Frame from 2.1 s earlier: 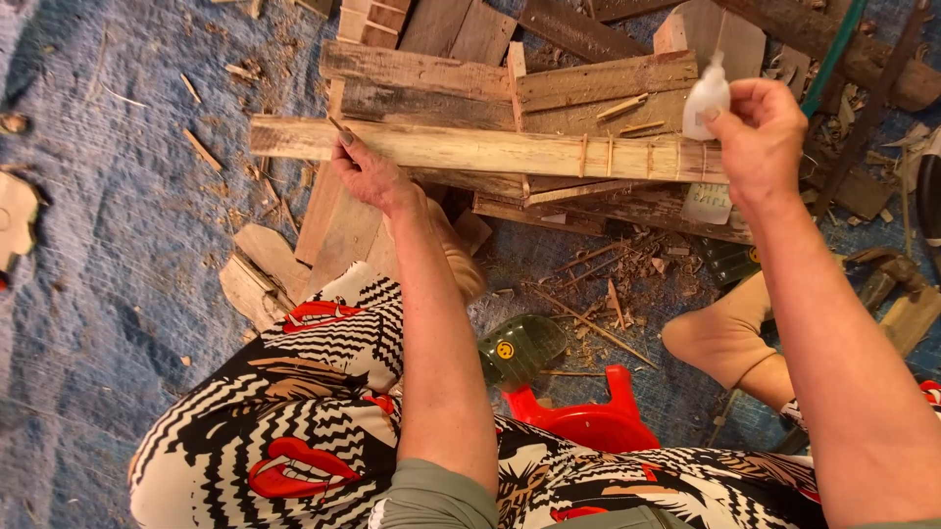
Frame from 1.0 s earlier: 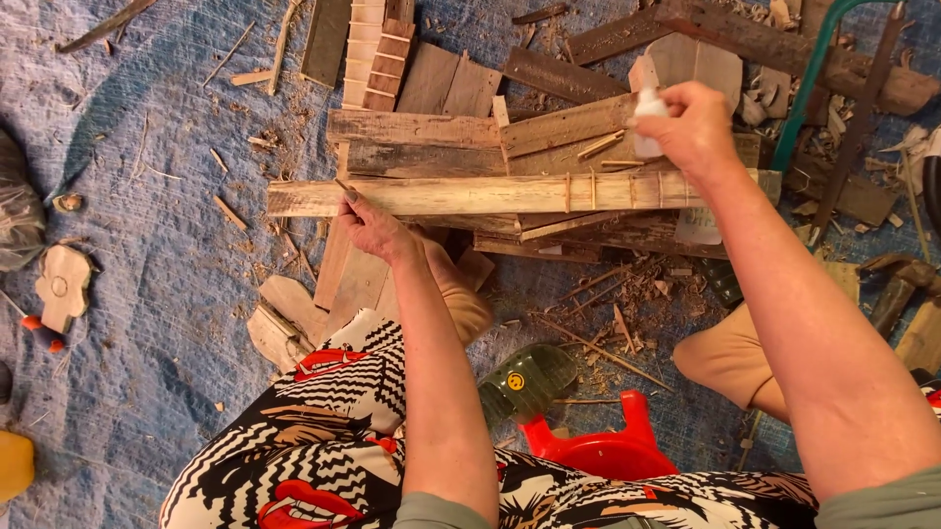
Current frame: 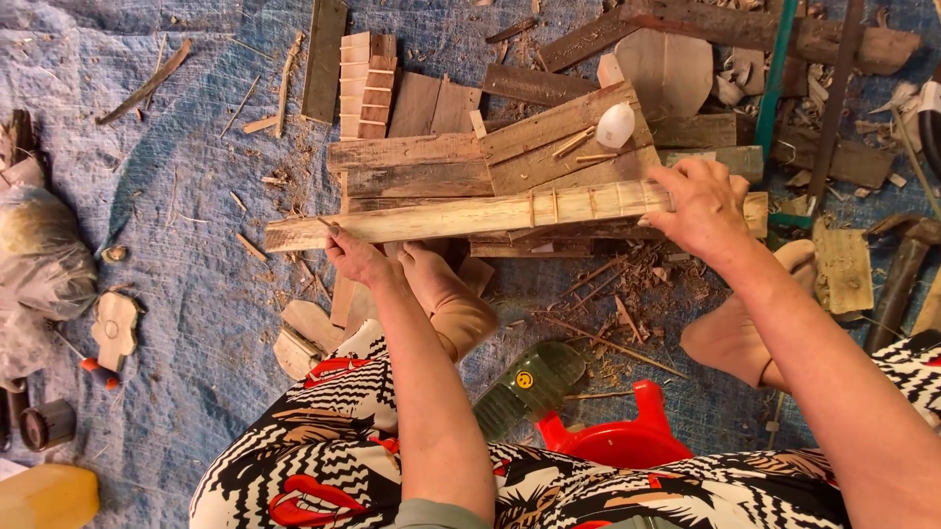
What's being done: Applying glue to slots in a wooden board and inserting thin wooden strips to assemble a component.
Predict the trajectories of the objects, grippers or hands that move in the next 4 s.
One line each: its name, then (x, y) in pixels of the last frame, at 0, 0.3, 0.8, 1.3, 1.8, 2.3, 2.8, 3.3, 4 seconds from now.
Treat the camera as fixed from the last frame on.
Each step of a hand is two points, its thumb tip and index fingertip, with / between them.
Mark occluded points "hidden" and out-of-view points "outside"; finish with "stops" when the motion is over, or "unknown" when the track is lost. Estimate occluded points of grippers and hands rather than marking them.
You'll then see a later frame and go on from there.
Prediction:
long slotted wooden board: (493, 213) (501, 214) (516, 215) (524, 216) (516, 218) (505, 217) (490, 213) (484, 219) (473, 222)
thin wooden strip: (325, 223) (328, 227) hidden hidden hidden hidden (589, 203) stops
left hand: (332, 224)/(331, 224) (331, 226)/(329, 229) (587, 207)/(576, 203) (594, 214)/(581, 200) (596, 214)/(588, 207) (594, 211)/(586, 204) (575, 226)/(574, 224) (585, 236)/(592, 233) (594, 211)/(592, 230)
right hand: (648, 217)/(649, 177) (646, 217)/(649, 176) (642, 217)/(652, 179) (644, 219)/(649, 184) (641, 219)/(647, 191) (605, 217)/(590, 183) (597, 218)/(580, 183) (594, 226)/(586, 199) (601, 222)/(587, 198)

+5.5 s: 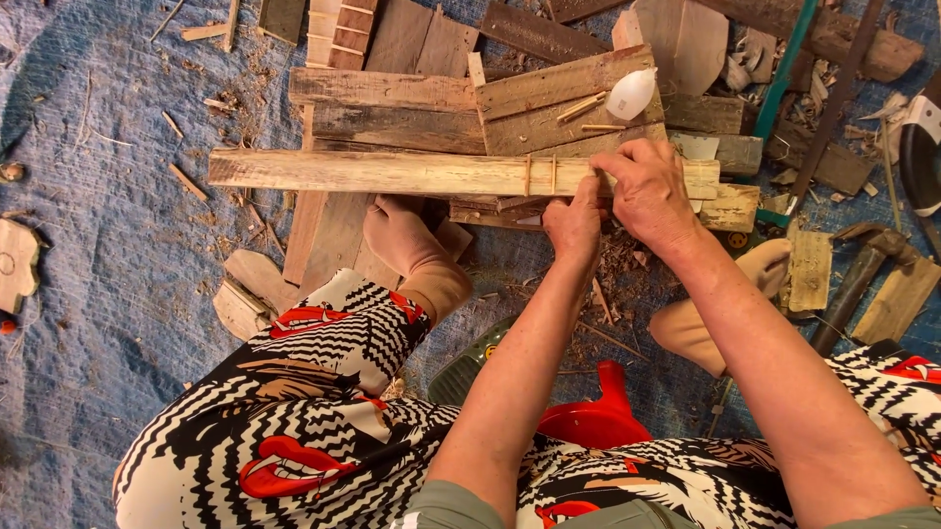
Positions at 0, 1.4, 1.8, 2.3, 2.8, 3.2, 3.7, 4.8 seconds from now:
white glue bottle: (632, 94) (646, 85) (681, 151) (679, 155) (677, 148) (674, 146) (667, 152) (674, 157)
right hand: (629, 171)/(587, 164) (637, 102)/(662, 77) (691, 169)/(691, 138) (695, 166)/(686, 139) (698, 158)/(685, 133) (698, 156)/(681, 132) (698, 163)/(678, 143) (696, 167)/(678, 150)

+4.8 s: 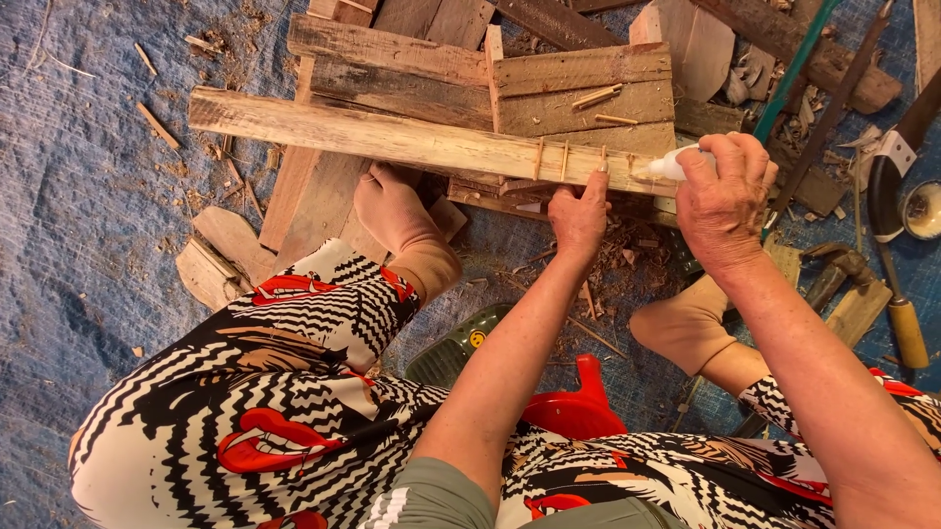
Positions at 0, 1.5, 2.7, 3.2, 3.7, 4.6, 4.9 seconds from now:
white glue bottle: (676, 165) (675, 174) (696, 129) (660, 67) stops
thin wooden strip: (616, 119) (616, 119) (616, 119) (616, 119) (639, 136) (681, 166) (636, 171)
right hand: (697, 176)/(685, 158) (695, 185)/(680, 166) (688, 146)/(713, 122) (650, 89)/(680, 59) (602, 114)/(600, 109) (690, 146)/(695, 135) (641, 158)/(643, 149)

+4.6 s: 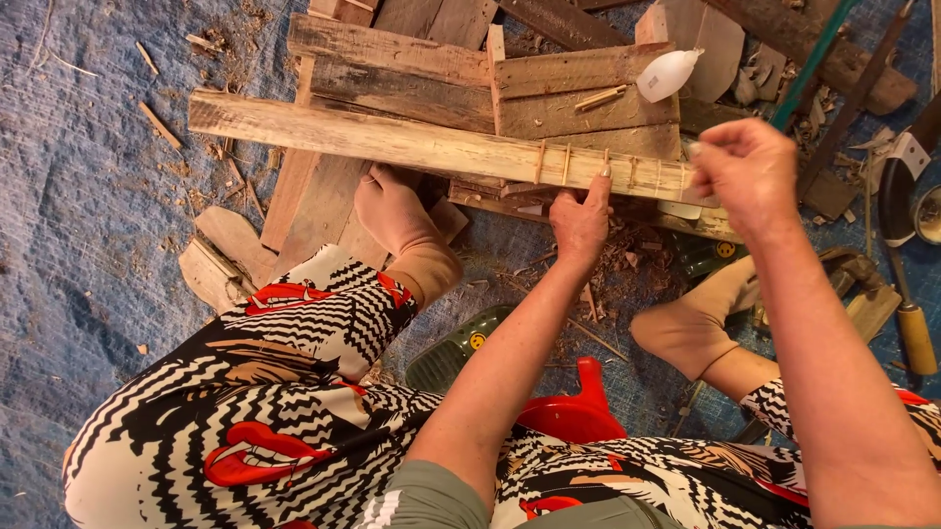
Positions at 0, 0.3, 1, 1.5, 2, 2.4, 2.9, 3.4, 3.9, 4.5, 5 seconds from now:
thin wooden strip: (690, 173) (643, 178) (631, 171) stops
right hand: (700, 151)/(705, 140) (648, 164)/(651, 154) (628, 196)/(641, 150) (626, 196)/(639, 152) (623, 199)/(633, 158) (617, 200)/(630, 156) (616, 201)/(627, 158) (612, 201)/(625, 160) (616, 198)/(627, 159) (620, 199)/(629, 158) (625, 201)/(631, 155)

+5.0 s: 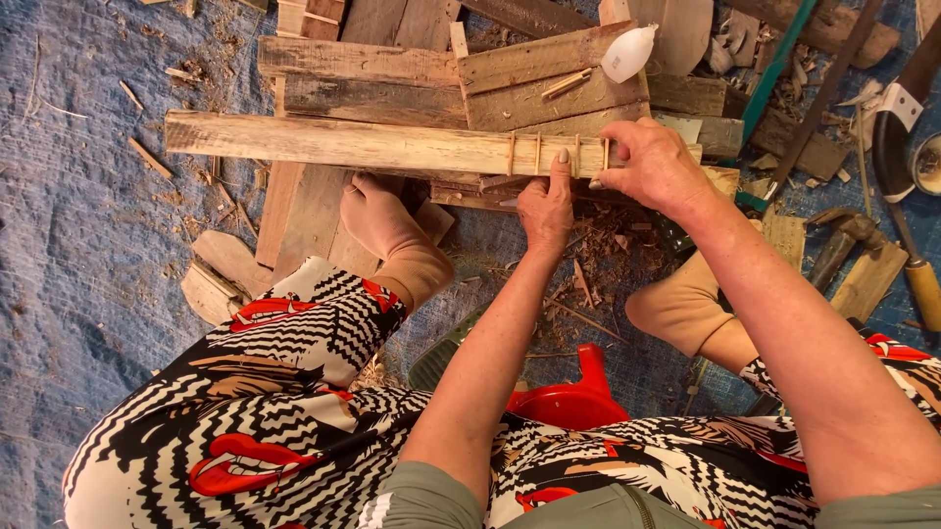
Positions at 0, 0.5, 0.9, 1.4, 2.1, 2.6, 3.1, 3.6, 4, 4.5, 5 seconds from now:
right hand: (599, 183)/(601, 137) (601, 183)/(606, 134) (602, 183)/(609, 131) (603, 175)/(605, 134) (609, 165)/(613, 145) (610, 143)/(610, 131) (610, 142)/(607, 133) (604, 152)/(613, 124) (596, 181)/(614, 126) stops

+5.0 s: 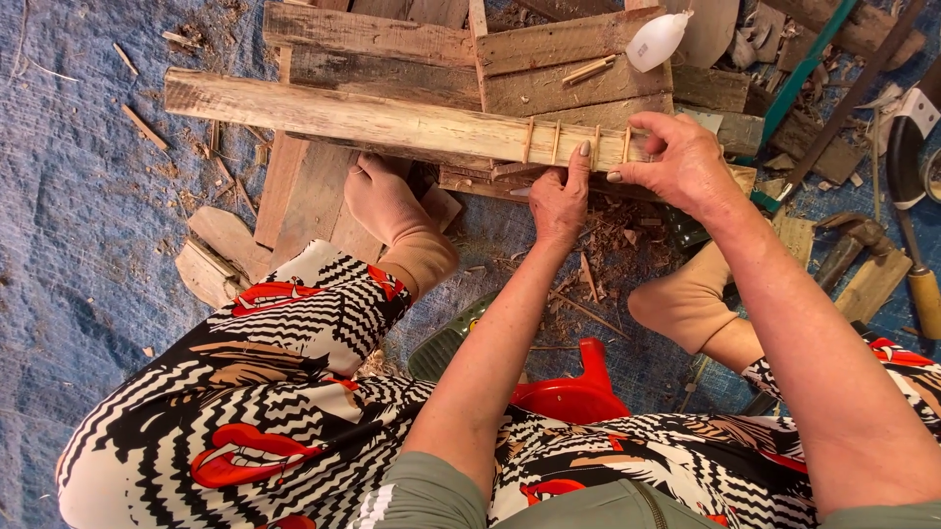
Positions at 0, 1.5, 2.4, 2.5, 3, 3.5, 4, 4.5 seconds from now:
white glue bottle: (657, 41) (657, 41) (657, 41) (657, 41) (658, 40) (708, 99) (691, 160) (682, 149)
thin wooden strip: (626, 147) (626, 136) (637, 104) stops
left hand: (584, 149)/(583, 189) (586, 149)/(585, 183) (586, 148)/(583, 191) (584, 149)/(571, 200) (583, 149)/(565, 200) (586, 150)/(571, 202) (585, 151)/(569, 203) (589, 150)/(583, 195)
right hand: (612, 176)/(635, 124) (637, 143)/(624, 132) (660, 87)/(672, 72) (656, 84)/(698, 35) (643, 69)/(665, 31) (710, 127)/(731, 86) (705, 178)/(710, 144) (694, 162)/(693, 132)

